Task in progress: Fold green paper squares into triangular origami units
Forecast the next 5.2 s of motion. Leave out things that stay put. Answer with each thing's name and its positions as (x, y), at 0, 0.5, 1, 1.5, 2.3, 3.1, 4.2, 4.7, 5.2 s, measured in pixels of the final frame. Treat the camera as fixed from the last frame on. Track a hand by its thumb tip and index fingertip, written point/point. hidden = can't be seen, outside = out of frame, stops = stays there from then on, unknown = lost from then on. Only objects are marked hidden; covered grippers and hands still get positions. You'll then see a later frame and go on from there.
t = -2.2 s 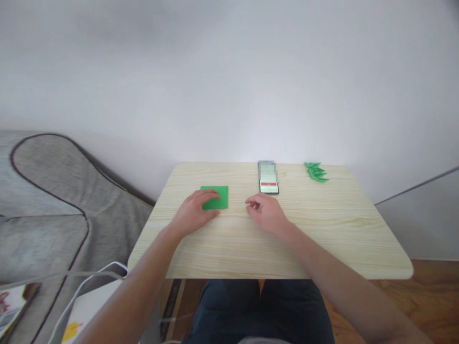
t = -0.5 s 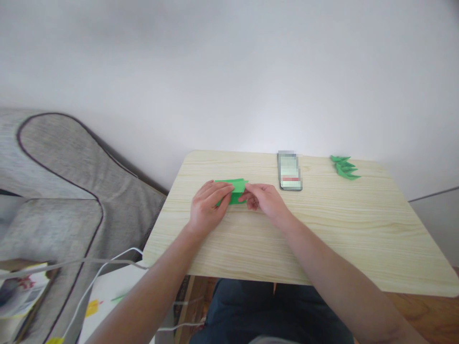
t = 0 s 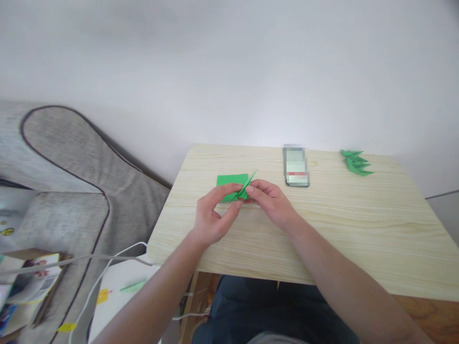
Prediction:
green paper sheet: (245, 186) (247, 185) (223, 174) (237, 188) (289, 206) (302, 228) (301, 222) (299, 219) (299, 218)
left hand: (240, 204)/(241, 189) (240, 202)/(243, 193) (210, 190)/(211, 182) (220, 200)/(220, 191) (277, 223)/(285, 218) (289, 241)/(296, 234) (287, 238)/(294, 227) stops
right hand: (248, 189)/(244, 193) (246, 192)/(247, 195) (246, 189)/(249, 197) (250, 189)/(251, 192) (303, 213)/(304, 208) (318, 240)/(312, 237) (309, 224)/(312, 227) stops

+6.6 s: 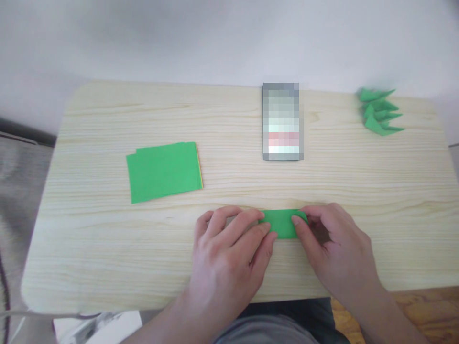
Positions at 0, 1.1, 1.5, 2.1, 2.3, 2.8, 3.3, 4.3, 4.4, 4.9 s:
green paper sheet: (283, 224) (284, 224) (288, 226) (285, 226) (288, 232) (289, 228) (288, 228) hidden hidden hidden
left hand: (269, 236)/(273, 232) (265, 232)/(271, 232) (266, 234)/(271, 230) (262, 237)/(271, 228) (266, 243)/(272, 229) (272, 244)/(274, 230) (269, 227)/(282, 216) unknown
right hand: (296, 220)/(299, 217) (300, 217)/(301, 211) (283, 228)/(301, 209) (314, 233)/(334, 208) (315, 231)/(319, 212) (290, 237)/(292, 224) (284, 231)/(284, 217) unknown

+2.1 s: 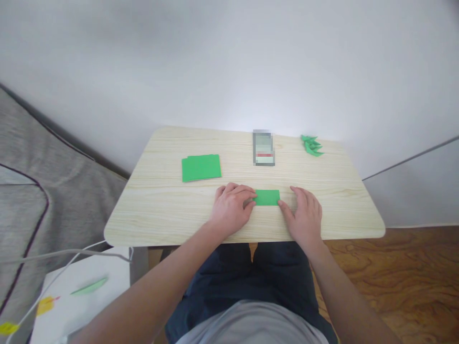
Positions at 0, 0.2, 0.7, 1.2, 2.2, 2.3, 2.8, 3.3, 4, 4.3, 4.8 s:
green paper sheet: (267, 198) (267, 198) (268, 197) (268, 197) (277, 105) (277, 104) (283, 88) (280, 91) (294, 92) stops
left hand: (254, 202)/(258, 198) (256, 204)/(259, 198) (259, 204)/(260, 199) (257, 194)/(264, 189) (275, 94)/(264, 103) (275, 93)/(265, 101) (280, 84)/(269, 99) (276, 83)/(268, 105) (288, 90)/(283, 115) (287, 93)/(286, 115) (286, 100)/(282, 120)
right hand: (283, 202)/(293, 188) (284, 201)/(286, 192) (270, 205)/(271, 198) (267, 201)/(266, 194) (288, 114)/(285, 92) (287, 116)/(281, 103) (292, 108)/(291, 94) (296, 94)/(290, 104) (302, 88)/(301, 89) (303, 89)/(304, 87) (304, 90)/(306, 87)

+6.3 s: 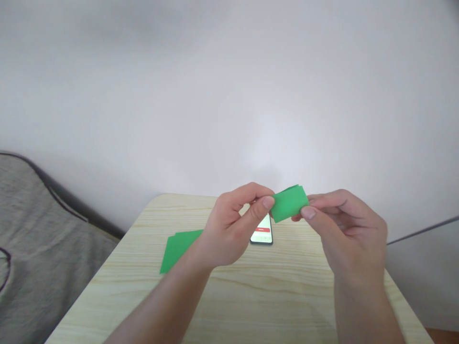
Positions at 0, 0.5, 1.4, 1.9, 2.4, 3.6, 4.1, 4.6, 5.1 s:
green paper sheet: (289, 204) (290, 207) (286, 222) (287, 221) (287, 220) (286, 215) (286, 213) (280, 204) (277, 198)
left hand: (274, 202)/(279, 209) (278, 207)/(282, 215) (286, 216)/(287, 220) (286, 216)/(290, 216) (283, 213)/(290, 213) (282, 212)/(289, 209) (283, 205)/(287, 208) (276, 192)/(277, 200) (274, 190)/(271, 195)
right hand: (302, 209)/(308, 208) (305, 209)/(311, 207) (296, 226)/(298, 224) (295, 221)/(300, 217) (297, 220)/(298, 213) (304, 221)/(307, 218) (294, 216)/(290, 220) (289, 207)/(288, 220) (287, 208)/(284, 218)

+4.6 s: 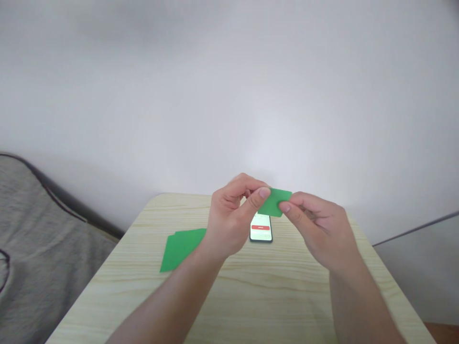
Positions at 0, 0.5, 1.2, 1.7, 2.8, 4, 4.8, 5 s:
green paper sheet: (275, 202) (273, 196) (284, 190) (286, 210) (280, 204) (281, 210) (286, 216) (287, 216)
left hand: (271, 191)/(272, 198) (269, 188)/(266, 193) (274, 193)/(267, 203) (277, 206)/(274, 215) (274, 197)/(269, 203) (273, 201)/(280, 188) (273, 212)/(281, 206) (276, 209)/(278, 208)
right hand: (283, 205)/(283, 217) (282, 206)/(279, 215) (281, 205)/(281, 214) (291, 196)/(289, 200) (286, 201)/(285, 206) (289, 198)/(286, 205) (287, 200)/(284, 210) (287, 197)/(282, 205)

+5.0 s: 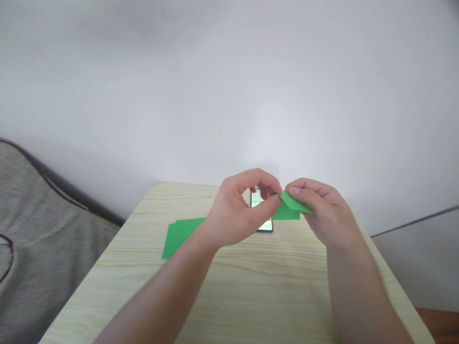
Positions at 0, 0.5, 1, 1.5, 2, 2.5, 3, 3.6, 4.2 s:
green paper sheet: (290, 205) (274, 168) (271, 182) (277, 182) (284, 184) (277, 199) (267, 276) (263, 276) (260, 275)
left hand: (280, 198)/(283, 197) (262, 174)/(253, 178) (271, 185)/(269, 194) (276, 195)/(279, 196) (286, 198)/(284, 192) (280, 198)/(280, 180) (255, 286)/(266, 279) (251, 301)/(265, 295) (252, 309)/(265, 298)
right hand: (291, 186)/(286, 195) (277, 201)/(276, 181) (284, 207)/(278, 202) (287, 199)/(287, 194) (294, 193)/(305, 189) (290, 218)/(289, 214) (280, 290)/(272, 294) (279, 288)/(274, 285) (274, 280)/(274, 280)

